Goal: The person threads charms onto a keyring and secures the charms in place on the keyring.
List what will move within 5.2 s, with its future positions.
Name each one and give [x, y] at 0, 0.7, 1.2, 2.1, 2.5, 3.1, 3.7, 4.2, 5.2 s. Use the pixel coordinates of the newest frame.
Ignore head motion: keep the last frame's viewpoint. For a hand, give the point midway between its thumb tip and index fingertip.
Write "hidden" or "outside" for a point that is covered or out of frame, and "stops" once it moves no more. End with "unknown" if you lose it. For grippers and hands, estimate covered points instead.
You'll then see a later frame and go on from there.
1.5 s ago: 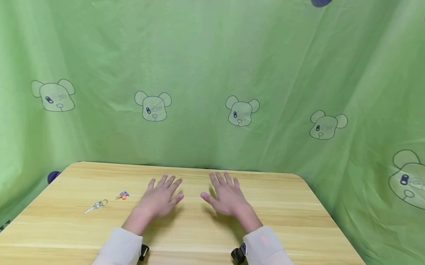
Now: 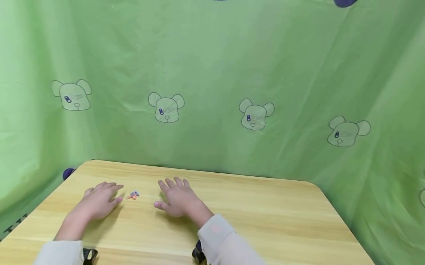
metal key on a gold keyring: [111, 203] [114, 200] [115, 200] [114, 205] [112, 205] [110, 203] [121, 197] [136, 184] [183, 194]
orange and blue charm: [134, 195] [134, 195] hidden hidden hidden hidden hidden hidden [210, 191]
left hand: [135, 190] [125, 197] [128, 197] [128, 205] [127, 206] [126, 204] [134, 194] [149, 181] [191, 186]
right hand: [168, 190] [146, 198] [137, 198] [144, 200] [146, 198] [153, 193] [161, 187] [177, 182] [210, 186]

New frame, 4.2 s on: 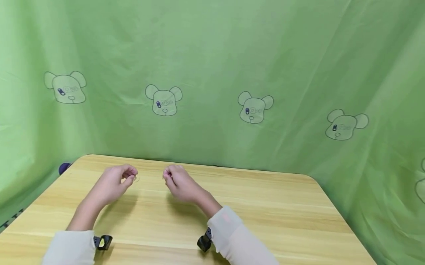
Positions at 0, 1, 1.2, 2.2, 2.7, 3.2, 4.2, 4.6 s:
metal key on a gold keyring: [135, 179] [179, 187] [186, 188] [198, 190] [198, 191] [195, 184] [204, 180] [206, 181]
left hand: [148, 175] [190, 180] [195, 179] [207, 180] [207, 182] [205, 178] [210, 177] [211, 178]
right hand: [176, 177] [209, 181] [212, 180] [216, 179] [216, 180] [217, 179] [219, 175] [220, 175]

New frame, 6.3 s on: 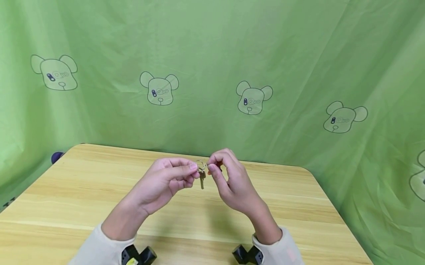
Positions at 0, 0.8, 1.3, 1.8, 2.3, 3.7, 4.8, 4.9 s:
metal key on a gold keyring: [202, 174] [203, 178] [201, 174] [196, 180] [202, 170] [204, 166] [206, 165] [197, 171]
left hand: [207, 170] [209, 173] [210, 167] [209, 168] [209, 164] [216, 171] stops

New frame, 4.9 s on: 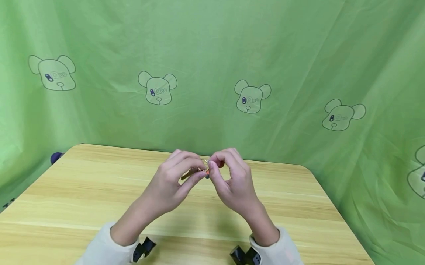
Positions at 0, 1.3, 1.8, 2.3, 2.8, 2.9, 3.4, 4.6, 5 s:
metal key on a gold keyring: [196, 169] [205, 165] [203, 167] [202, 165] [199, 170] [199, 169] [198, 171] [198, 170] [196, 167]
left hand: [216, 172] [218, 172] [215, 175] [211, 170] [209, 167] [208, 167] [208, 166] [207, 163] [206, 160]
right hand: [221, 164] [221, 163] [221, 164] [221, 165] [220, 166] [219, 166] [217, 166] [214, 168] [213, 171]

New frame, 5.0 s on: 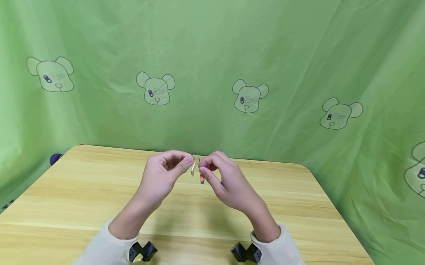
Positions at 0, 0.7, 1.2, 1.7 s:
metal key on a gold keyring: [194, 166] [192, 173] [190, 201] hidden
orange and blue charm: [203, 178] [201, 185] [201, 209] hidden
left hand: [204, 159] [202, 167] [196, 194] unknown
right hand: [211, 170] [208, 176] [206, 201] unknown

